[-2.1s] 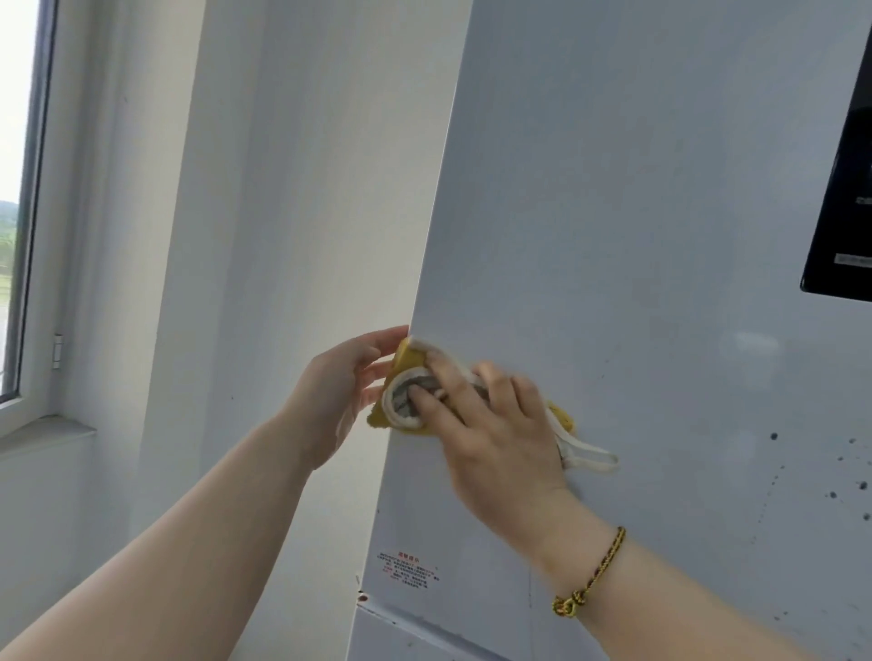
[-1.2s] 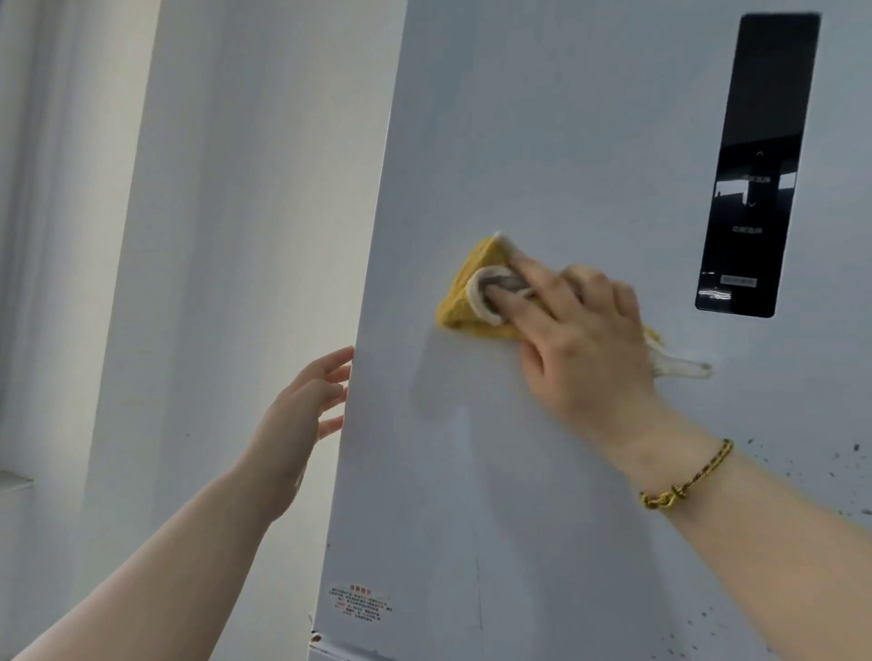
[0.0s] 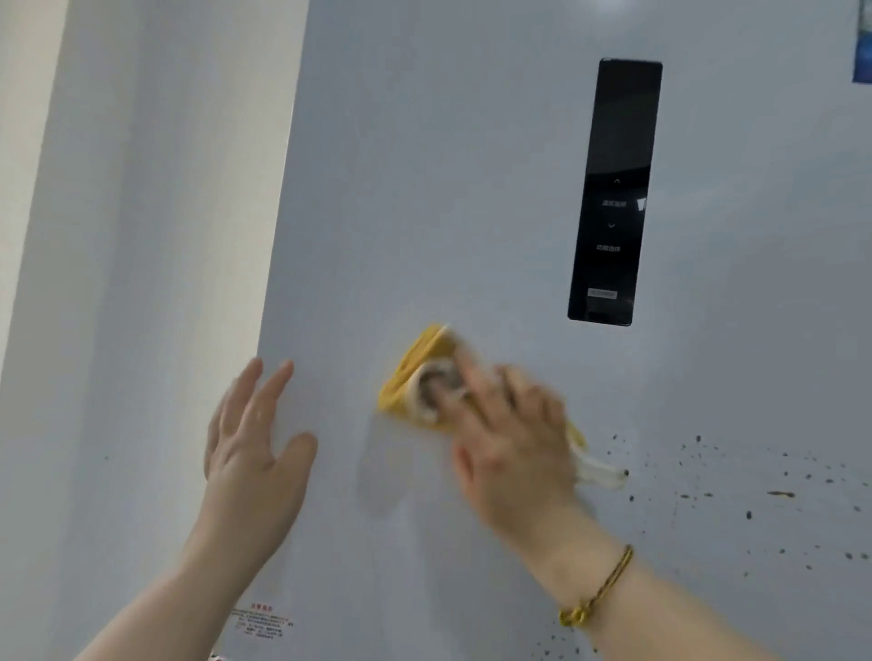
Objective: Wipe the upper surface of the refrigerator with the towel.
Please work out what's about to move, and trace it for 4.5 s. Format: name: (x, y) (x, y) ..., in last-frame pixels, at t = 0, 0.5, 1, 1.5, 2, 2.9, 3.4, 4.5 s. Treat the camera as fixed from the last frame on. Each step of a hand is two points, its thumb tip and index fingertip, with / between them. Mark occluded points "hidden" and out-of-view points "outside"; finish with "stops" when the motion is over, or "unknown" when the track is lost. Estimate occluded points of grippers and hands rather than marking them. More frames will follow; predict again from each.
yellow towel with white trim: (441, 382) (549, 468) (629, 529) (658, 557) (687, 570) outside outside (828, 622)
left hand: (311, 417)/(288, 344) (455, 541)/(452, 439) (492, 510)/(439, 452) (532, 524)/(436, 445) (597, 543)/(515, 469) (599, 540)/(516, 470) (606, 541)/(520, 468) (587, 550)/(521, 477)
right hand: (458, 421)/(433, 376) (573, 480)/(536, 450) (646, 529)/(603, 505) (670, 544)/(629, 527) (713, 589)/(666, 548) outside outside (851, 643)/(822, 608)

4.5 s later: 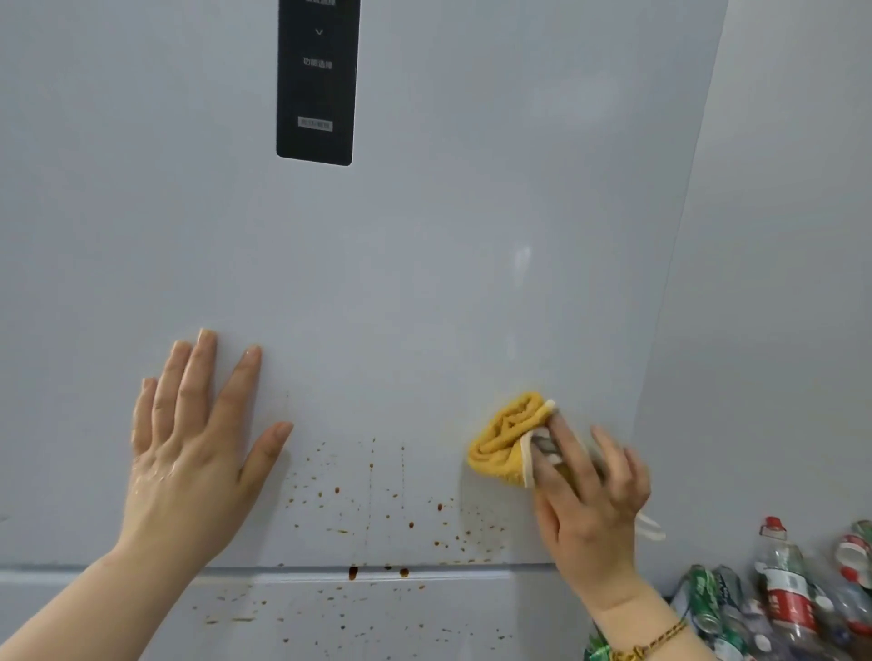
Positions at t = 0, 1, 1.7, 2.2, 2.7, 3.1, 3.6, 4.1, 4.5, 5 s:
yellow towel with white trim: (525, 443) (399, 453) (296, 551) (238, 530) (172, 520) (125, 353) (32, 393) outside outside (14, 581)
left hand: (291, 406)/(254, 347) (155, 461)/(100, 390) (147, 463)/(105, 397) (94, 483)/(78, 405) outside outside outside outside outside outside
right hand: (536, 456)/(523, 433) (409, 483)/(395, 450) (299, 549)/(270, 534) (242, 541)/(223, 509) (181, 537)/(166, 508) (154, 372)/(126, 336) (68, 409)/(21, 377) outside outside (32, 580)/(2, 562)

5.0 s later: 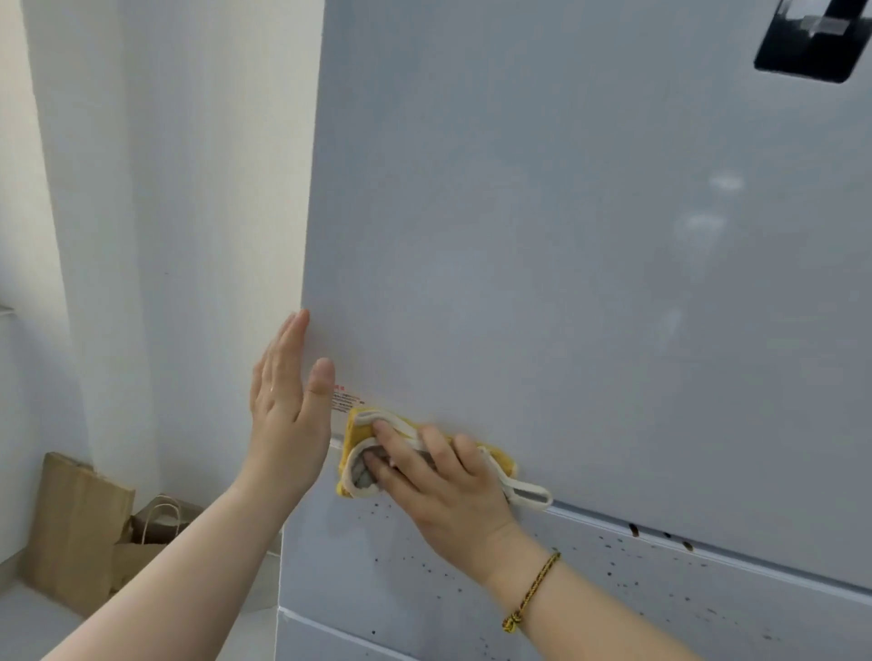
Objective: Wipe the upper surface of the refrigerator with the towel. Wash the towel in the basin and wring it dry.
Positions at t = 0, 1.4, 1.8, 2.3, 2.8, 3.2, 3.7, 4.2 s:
yellow towel with white trim: (390, 454) (656, 551) outside outside outside hidden hidden hidden
left hand: (328, 358)/(303, 304) (604, 478)/(550, 408) (596, 487)/(547, 417) outside/(760, 588) outside unknown
right hand: (405, 458)/(377, 436) (663, 549)/(631, 525) outside outside outside unknown

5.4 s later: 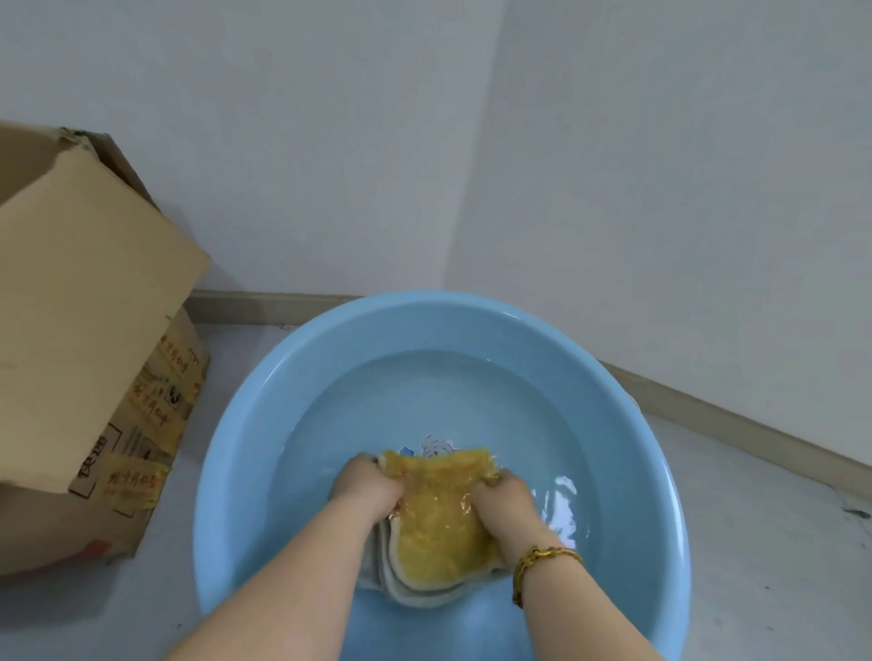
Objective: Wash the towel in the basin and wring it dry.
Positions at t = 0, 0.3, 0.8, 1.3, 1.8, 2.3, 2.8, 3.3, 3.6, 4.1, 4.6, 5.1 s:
yellow towel with white trim: (436, 525) (443, 520) (456, 529) (459, 510) (445, 529) (445, 435) (446, 471) (467, 481) (482, 480) (426, 470) (439, 448) (448, 456)
left hand: (404, 479)/(390, 472) (430, 401)/(436, 427) (444, 391)/(463, 441) (458, 423)/(459, 450) (406, 471)/(410, 475) (433, 390)/(443, 408) (445, 399)/(455, 438) (447, 487)/(451, 444) (454, 449)/(466, 418) (441, 395)/(439, 422) (439, 347)/(432, 388) (454, 416)/(489, 395)
right hand: (475, 485)/(473, 479) (438, 428)/(452, 460) (474, 399)/(469, 442) (506, 439)/(501, 468) (479, 491)/(478, 498) (431, 515)/(414, 443) (454, 493)/(459, 444) (466, 477)/(466, 444) (468, 491)/(475, 483) (470, 460)/(454, 452) (409, 473)/(437, 478) (452, 472)/(458, 458)

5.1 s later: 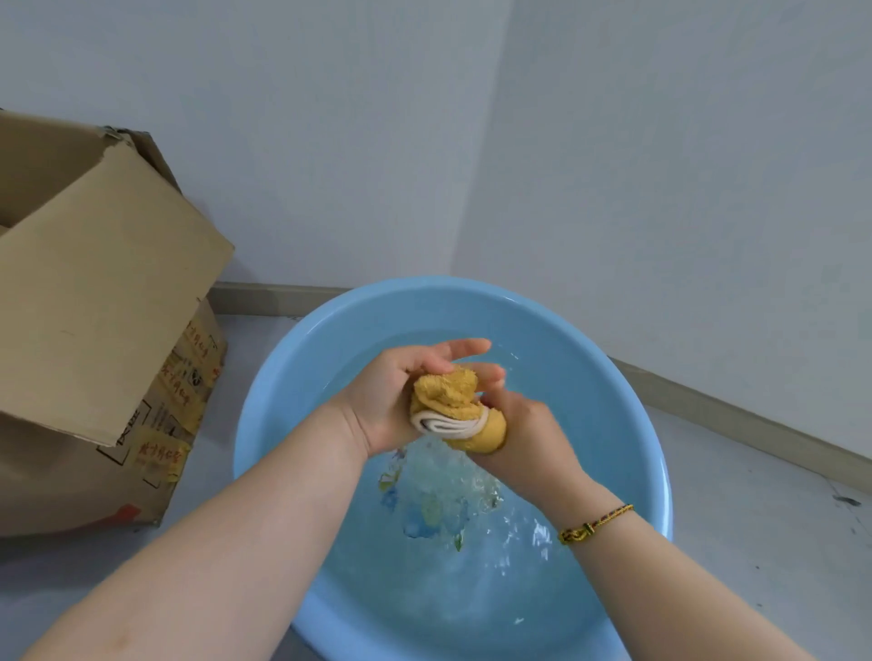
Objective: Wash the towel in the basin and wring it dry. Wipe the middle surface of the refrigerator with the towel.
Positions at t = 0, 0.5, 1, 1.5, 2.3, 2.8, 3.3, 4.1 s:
yellow towel with white trim: (455, 412) (471, 439) (467, 429) (492, 377) hidden hidden hidden hidden
left hand: (461, 372)/(492, 354) (461, 473)/(466, 440) (439, 437)/(464, 405) (492, 361)/(475, 328) unknown
right hand: (458, 431)/(464, 419) (503, 450)/(495, 443) (477, 423)/(474, 414) (520, 399)/(532, 397) unknown

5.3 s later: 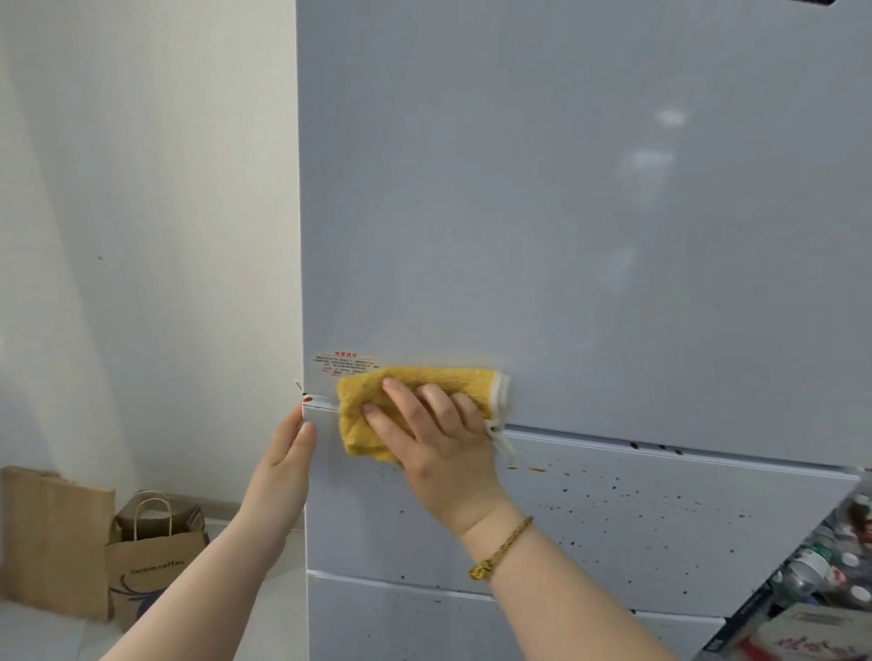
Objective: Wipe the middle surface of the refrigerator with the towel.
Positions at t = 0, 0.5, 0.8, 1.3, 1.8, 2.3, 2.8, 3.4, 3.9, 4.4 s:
yellow towel with white trim: (413, 409) (682, 448) (675, 462) (449, 465) (510, 477) (662, 482) (709, 492) (748, 499) (602, 489) (433, 457)
middle refrigerator door: (545, 515) (545, 515) (545, 516) (546, 557) (546, 588) (538, 606) (538, 602) (532, 564) (541, 529) (543, 516)
left hand: (311, 417)/(323, 390) (320, 413)/(327, 400) (309, 405)/(321, 403) (278, 472)/(293, 478) (276, 510)/(291, 532) (277, 564)/(297, 551) (271, 553)/(318, 518) (297, 462)/(310, 440) (302, 411)/(300, 400) (282, 393)/(319, 380)
right hand: (391, 417)/(373, 399) (674, 467)/(679, 428) (666, 460)/(672, 438) (444, 468)/(431, 423) (494, 455)/(487, 443) (645, 470)/(629, 455) (699, 481)/(689, 464) (749, 505)/(752, 468) (589, 495)/(603, 462) (429, 454)/(430, 430)

